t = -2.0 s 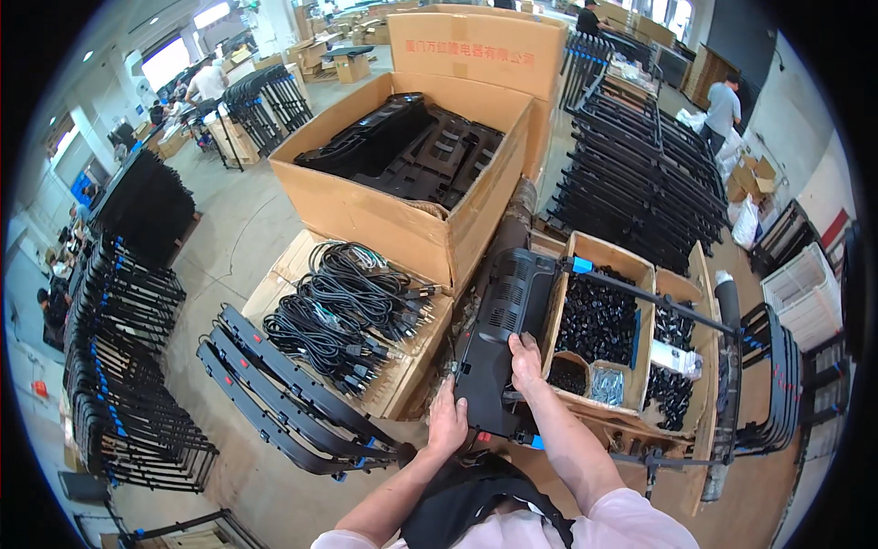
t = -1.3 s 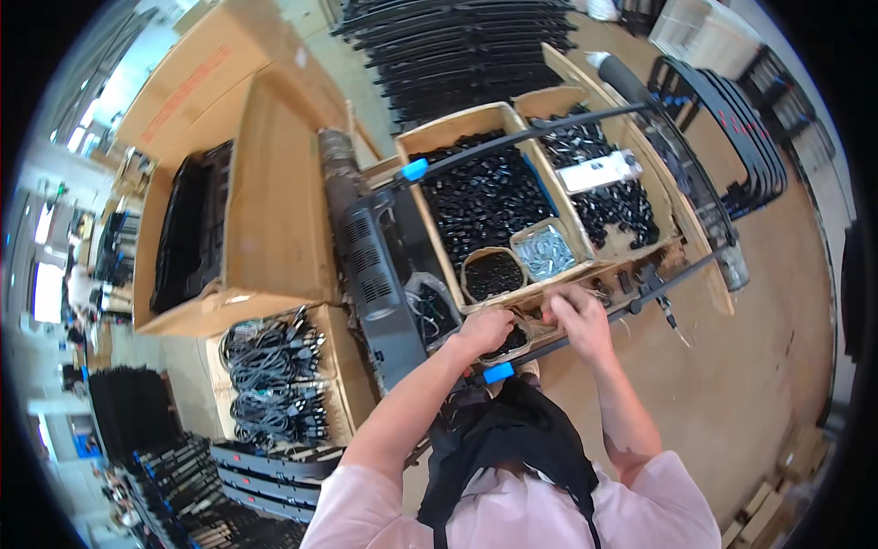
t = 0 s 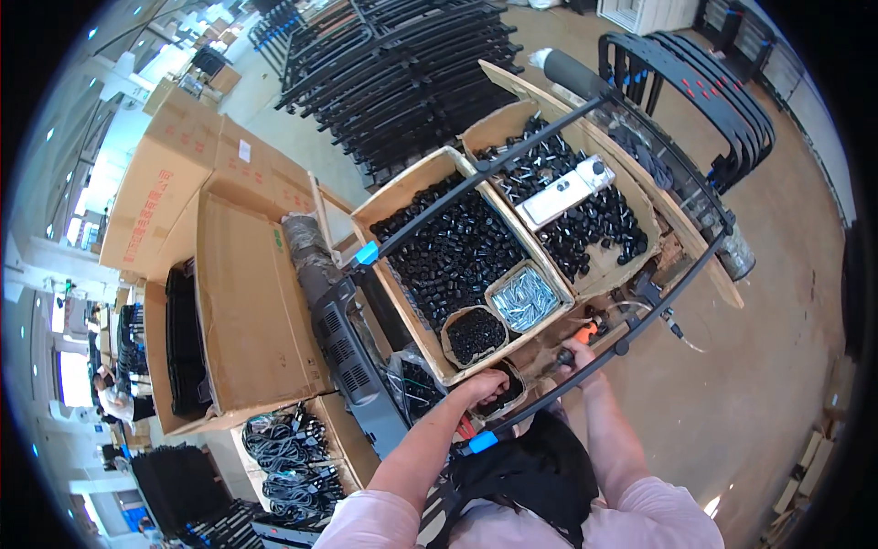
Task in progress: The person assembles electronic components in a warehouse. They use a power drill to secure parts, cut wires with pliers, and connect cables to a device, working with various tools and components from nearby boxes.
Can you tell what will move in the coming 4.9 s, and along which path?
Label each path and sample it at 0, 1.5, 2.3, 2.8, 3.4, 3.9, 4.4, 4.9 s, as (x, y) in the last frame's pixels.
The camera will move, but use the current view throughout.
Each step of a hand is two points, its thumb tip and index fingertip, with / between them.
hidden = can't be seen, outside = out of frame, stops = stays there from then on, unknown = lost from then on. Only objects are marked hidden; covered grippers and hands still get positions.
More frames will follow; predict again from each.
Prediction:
orange pneumatic screwdriver: (584, 335) (546, 378) (419, 404) (336, 398) (318, 391) stops
handful of small black screws: (494, 390) (473, 395) (416, 409) (385, 403) hidden hidden hidden hidden
left hand: (507, 378)/(505, 389) (461, 377)/(473, 368) (395, 394)/(403, 388) (362, 388)/(369, 380) (350, 413)/(353, 401) (370, 401)/(363, 394) (370, 401)/(365, 394) (359, 410)/(364, 401)
right hand: (565, 342)/(565, 346) (525, 396)/(524, 350) (414, 419)/(398, 383) (342, 410)/(326, 377) (326, 403)/(311, 372) (327, 402)/(312, 374) (331, 407)/(319, 389) (333, 403)/(317, 383)

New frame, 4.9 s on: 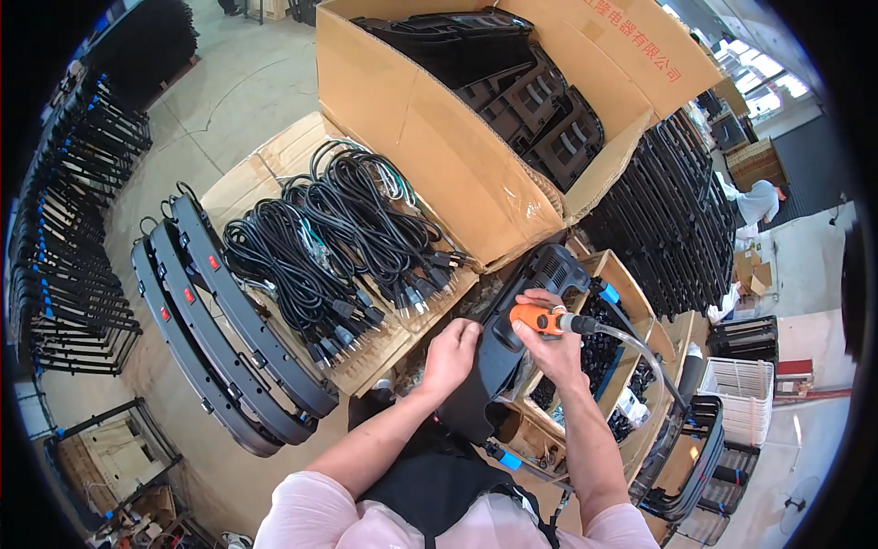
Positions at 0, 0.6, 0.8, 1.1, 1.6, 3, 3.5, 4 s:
orange pneumatic screwdriver: (540, 320) (586, 414) (585, 443) (571, 470) (539, 500) (533, 487) (514, 480) (525, 476)
handful of small black screws: hidden (482, 426) (481, 432) (463, 454) (464, 463) hidden hidden (428, 446)
left hand: (476, 332)/(478, 328) (496, 400)/(502, 411) (493, 411)/(493, 420) (471, 429)/(478, 434) (472, 439)/(479, 448) (441, 406)/(421, 382) (442, 407)/(422, 382) (434, 424)/(444, 426)
right hand: (519, 326)/(530, 298) (564, 422)/(587, 392) (566, 446)/(587, 417) (552, 475)/(574, 448) (516, 501)/(540, 478) (510, 484)/(530, 464) (493, 479)/(506, 461) (500, 475)/(517, 454)

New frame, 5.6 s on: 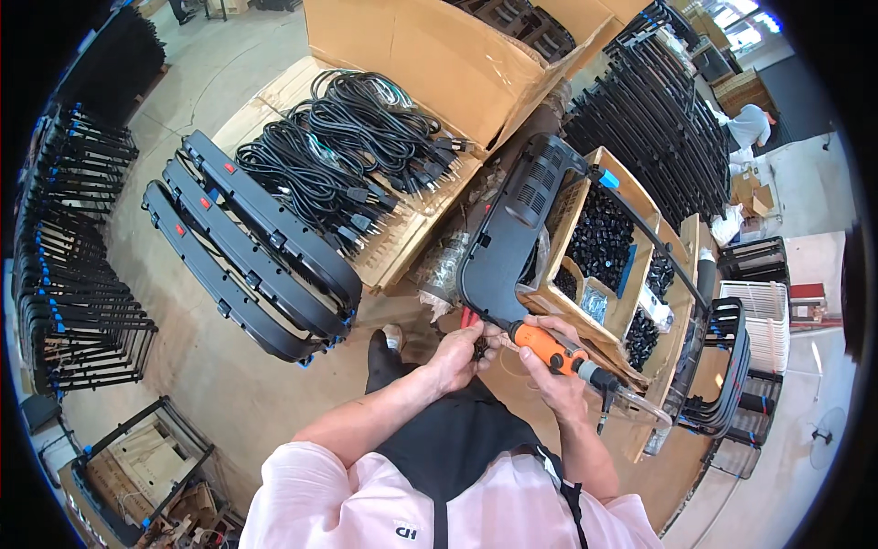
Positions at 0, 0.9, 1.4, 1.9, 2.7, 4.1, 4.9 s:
orange pneumatic screwdriver: (550, 350) (533, 329) (556, 318) (536, 265) (508, 244) (575, 252) (662, 194)
handful of small black screws: (480, 349) (468, 345) (476, 319) (485, 322) (467, 325) (480, 289) (590, 231)
left hand: (483, 324)/(496, 334) (472, 320)/(483, 329) (478, 285)/(489, 293) (488, 296)/(501, 302) (472, 300)/(484, 306) (477, 256)/(488, 264) (587, 211)/(596, 217)
right hand: (524, 352)/(540, 323) (507, 335)/(519, 308) (530, 325)/(549, 287) (511, 271)/(525, 238) (486, 261)/(491, 233) (550, 265)/(558, 228) (647, 192)/(653, 174)

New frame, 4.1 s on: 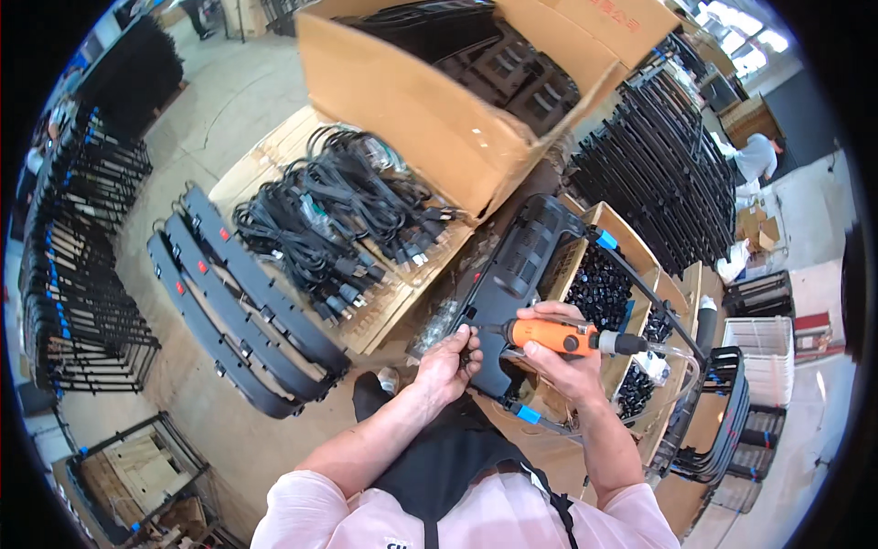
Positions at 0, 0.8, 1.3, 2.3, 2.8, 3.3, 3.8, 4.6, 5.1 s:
orange pneumatic screwdriver: (554, 336) (657, 262) (631, 218) (622, 215) (634, 221) (635, 214) (610, 191) (598, 188) (624, 211)
handful of small black screws: (465, 357) (582, 297) (568, 300) (570, 275) (571, 258) (567, 245) (570, 261) (560, 280) (544, 263)
left hand: (464, 325)/(474, 333) (581, 276)/(590, 281) (572, 278)/(577, 286) (571, 252)/(576, 257) (567, 234)/(576, 240) (563, 219)/(573, 224) (565, 240)/(576, 246) (558, 258)/(569, 265) (542, 237)/(550, 243)
right hand: (527, 349)/(539, 310) (641, 260)/(650, 240) (616, 220)/(622, 204) (607, 221)/(609, 207) (620, 222)/(624, 204) (621, 216)/(624, 196) (595, 195)/(598, 177) (585, 193)/(585, 179) (610, 217)/(612, 192)

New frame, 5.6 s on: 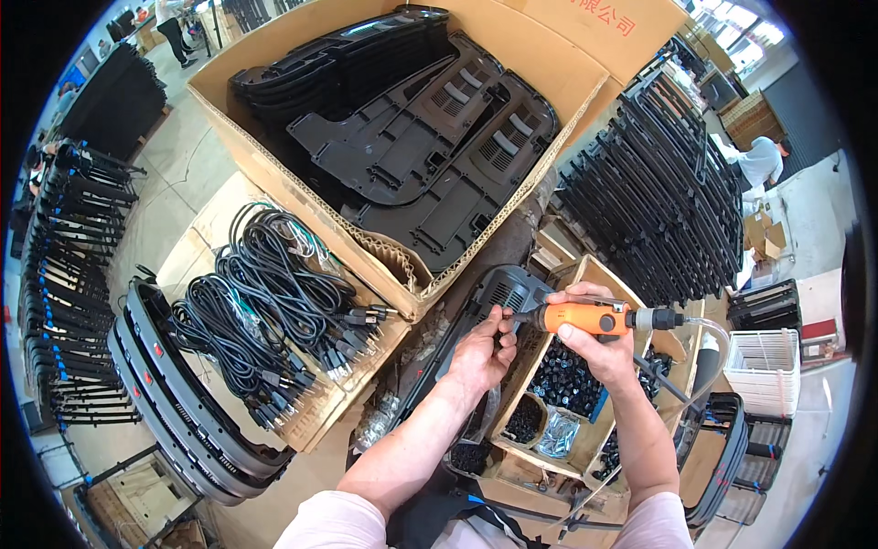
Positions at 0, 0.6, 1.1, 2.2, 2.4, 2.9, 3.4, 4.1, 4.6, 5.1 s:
orange pneumatic screwdriver: (586, 318) (537, 276) (527, 271) (566, 291) (631, 393) (645, 477) (623, 468) (599, 395) stops
handful of small black screws: (498, 342) (509, 365) (496, 406) (458, 453) (478, 462) hidden hidden hidden hidden hidden
black rubber foot: hidden hidden hidden hidden hidden hidden hidden (548, 359) (559, 383) (525, 423)
left hand: (491, 305)/(507, 312) (504, 340)/(521, 346) (493, 380)/(509, 387) (468, 435)/(479, 441) (493, 448)/(496, 457) (531, 428)/(518, 426) (535, 362)/(538, 356) (556, 365)/(551, 358) (555, 382)/(560, 375) (525, 428)/(528, 418)
right hand: (563, 329)/(572, 288) (511, 287)/(520, 257) (501, 287)/(505, 266) (536, 302)/(552, 269) (606, 400)/(624, 361) (635, 474)/(650, 455) (613, 466)/(625, 449) (564, 412)/(564, 415) (553, 421)/(554, 417) (556, 421)/(553, 419)

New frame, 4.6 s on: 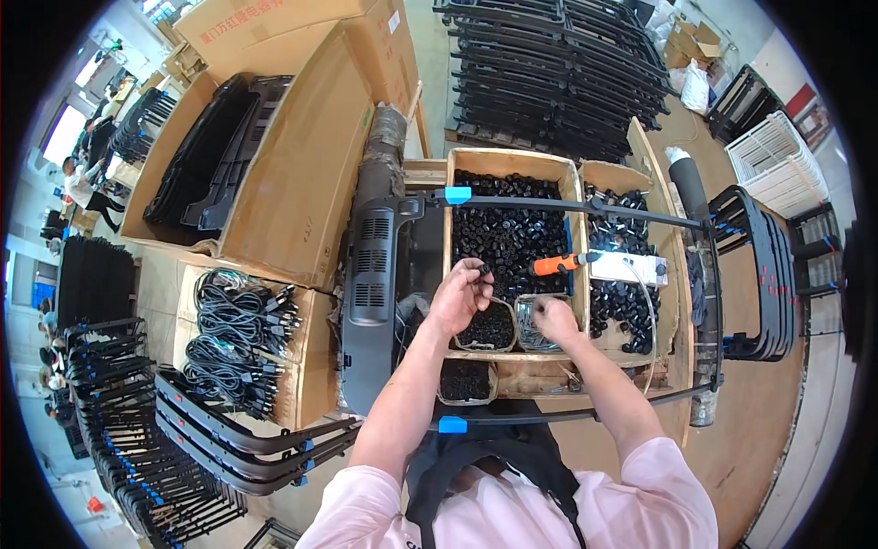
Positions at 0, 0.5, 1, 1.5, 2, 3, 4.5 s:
black rubber foot: (481, 270) (463, 324) (434, 351) (384, 367) (354, 355) hidden hidden
black rubber foot: hidden hidden hidden hidden (359, 407) (361, 360) (356, 245)
silver screw: (536, 306) (481, 314) (425, 351) (377, 369) hidden hidden hidden
silver screw: hidden (486, 322) hidden hidden hidden (367, 349) hidden
left hand: (475, 271)/(479, 264) (461, 328)/(466, 318) (427, 353)/(436, 349) (385, 367)/(395, 361) (364, 405)/(372, 396) (355, 361)/(370, 355) (383, 342)/(408, 339)
right hand: (532, 314)/(534, 311) (486, 306)/(485, 307) (441, 347)/(439, 340) (390, 372)/(384, 358) (361, 362)/(355, 350) (363, 338)/(365, 333) (360, 254)/(358, 242)

